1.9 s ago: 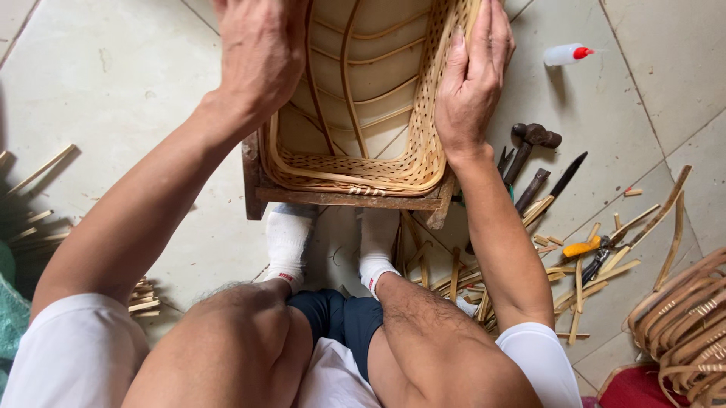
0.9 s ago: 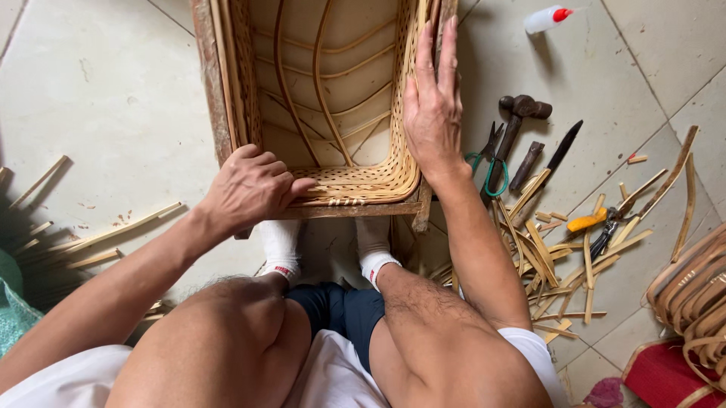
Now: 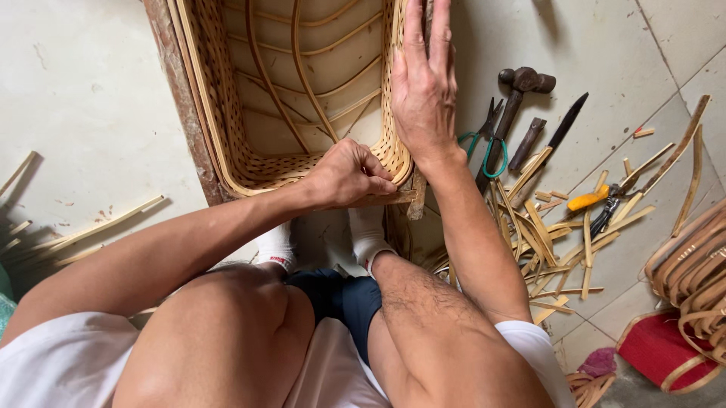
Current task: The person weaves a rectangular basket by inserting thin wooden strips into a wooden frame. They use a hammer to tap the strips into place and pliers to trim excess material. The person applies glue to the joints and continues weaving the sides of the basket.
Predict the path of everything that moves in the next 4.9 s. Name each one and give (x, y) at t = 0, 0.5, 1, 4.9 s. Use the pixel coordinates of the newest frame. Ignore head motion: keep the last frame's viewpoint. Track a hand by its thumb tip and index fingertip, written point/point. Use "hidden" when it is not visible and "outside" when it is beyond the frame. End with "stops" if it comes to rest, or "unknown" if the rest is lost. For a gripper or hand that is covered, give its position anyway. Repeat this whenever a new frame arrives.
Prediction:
woven basket in wooden frame: (301, 93) (317, 72) (328, 62) (344, 62)
long bent rattan rim strip: (278, 190) (329, 192) (331, 184) (333, 195)
left hand: (391, 189)/(391, 184) outside outside outside
right hand: (404, 54)/(418, 7) (421, 52)/outside outside (201, 30)/(235, 47)

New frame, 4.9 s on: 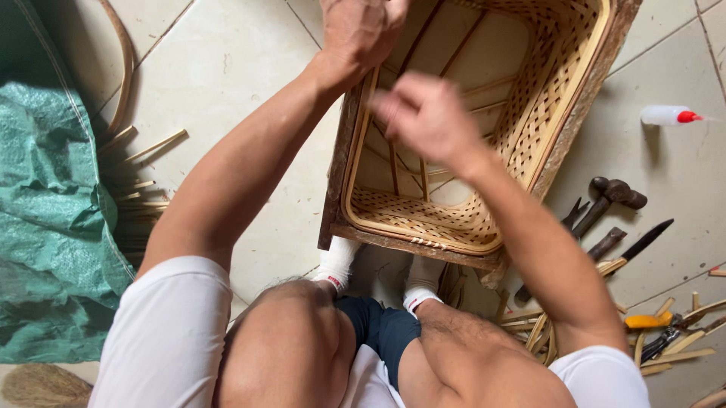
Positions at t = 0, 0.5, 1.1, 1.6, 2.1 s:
woven basket in wooden frame: (465, 130) (454, 128) (441, 126) (444, 127) (438, 133)
right hand: (384, 88)/(398, 103) (352, 163)/(366, 174) (462, 82)/(475, 66) outside/(560, 17) unknown

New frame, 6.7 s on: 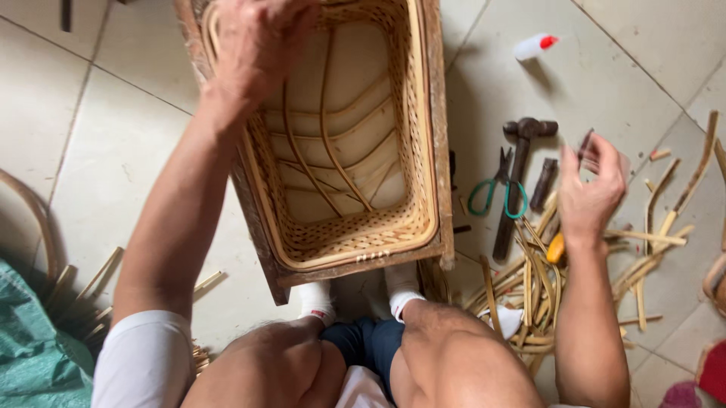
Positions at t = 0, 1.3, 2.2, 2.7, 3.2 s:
woven basket in wooden frame: (335, 136) (341, 108) (334, 109) (333, 125) (319, 131)
long bent rattan rim strip: (357, 254) outside outside outside outside
left hand: (300, 5)/(301, 3) (310, 25)/(312, 12) (320, 28)/(319, 14) (314, 29)/(307, 24) (309, 15)/(299, 6)
right hand: (556, 156)/(578, 144) outside (334, 2)/(333, 3) (378, 35)/(375, 40) outside

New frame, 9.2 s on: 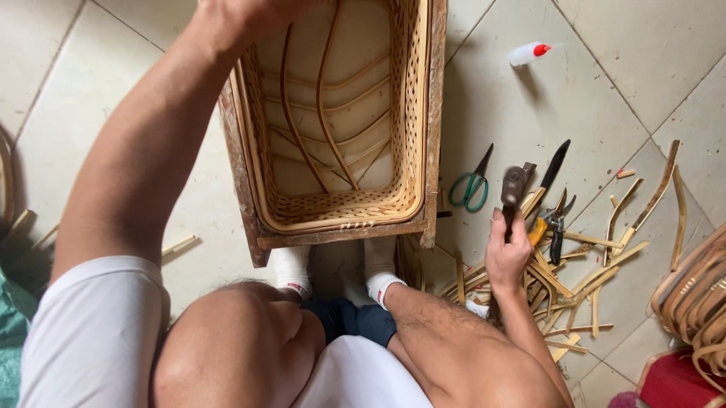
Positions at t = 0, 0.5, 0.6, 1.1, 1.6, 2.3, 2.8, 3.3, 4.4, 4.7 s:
woven basket in wooden frame: hidden hidden hidden (334, 111) (333, 111) (343, 100) (348, 88) (361, 91) (357, 101) (350, 104)
dark hammer: (512, 198) (517, 181) (507, 122) (460, 6) (517, 73) (521, 202) stops
right hand: (496, 222)/(493, 216) (514, 197)/(510, 178) (502, 150)/(504, 123) (465, 34)/outside (508, 102)/(508, 79) (524, 179)/(541, 174) (428, 50)/(436, 41) (423, 36)/(431, 16) (237, 132)/(238, 126) (241, 126)/(250, 126)

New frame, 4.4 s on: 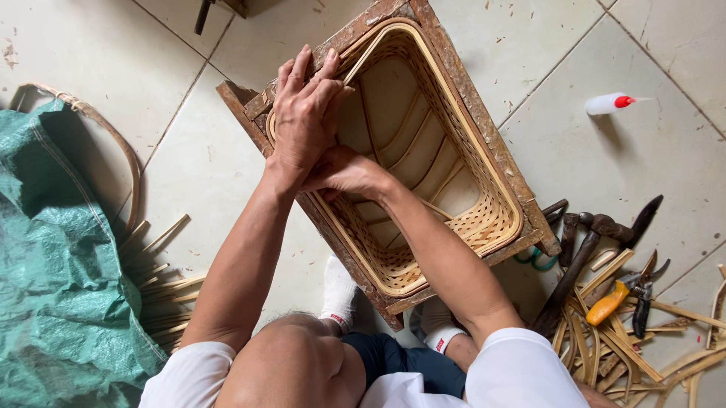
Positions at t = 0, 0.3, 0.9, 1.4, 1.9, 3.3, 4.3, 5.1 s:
woven basket in wooden frame: (403, 159) (397, 161) (411, 157) (416, 161) (407, 167) (423, 190) (400, 167) (397, 172)
long bent rattan rim strip: (369, 51) (365, 52) (359, 59) (354, 218) (342, 212) (367, 219) (340, 220) (340, 221)
short flat rattan strip: hidden hidden hidden hidden hidden hidden (646, 317) (623, 307)
left hand: (348, 90)/(337, 85) (346, 87)/(335, 85) (348, 82)/(340, 80) (346, 83)/(338, 81) (343, 81)/(333, 75) (333, 71)/(327, 76) (329, 195)/(326, 197) (317, 256)/(315, 257)
right hand: (299, 191)/(301, 182) (304, 183)/(311, 182) (308, 180)/(312, 179) (313, 179)/(319, 174) (339, 157)/(341, 149) (447, 151)/(433, 163) (640, 301)/(637, 303) (602, 324)/(603, 324)

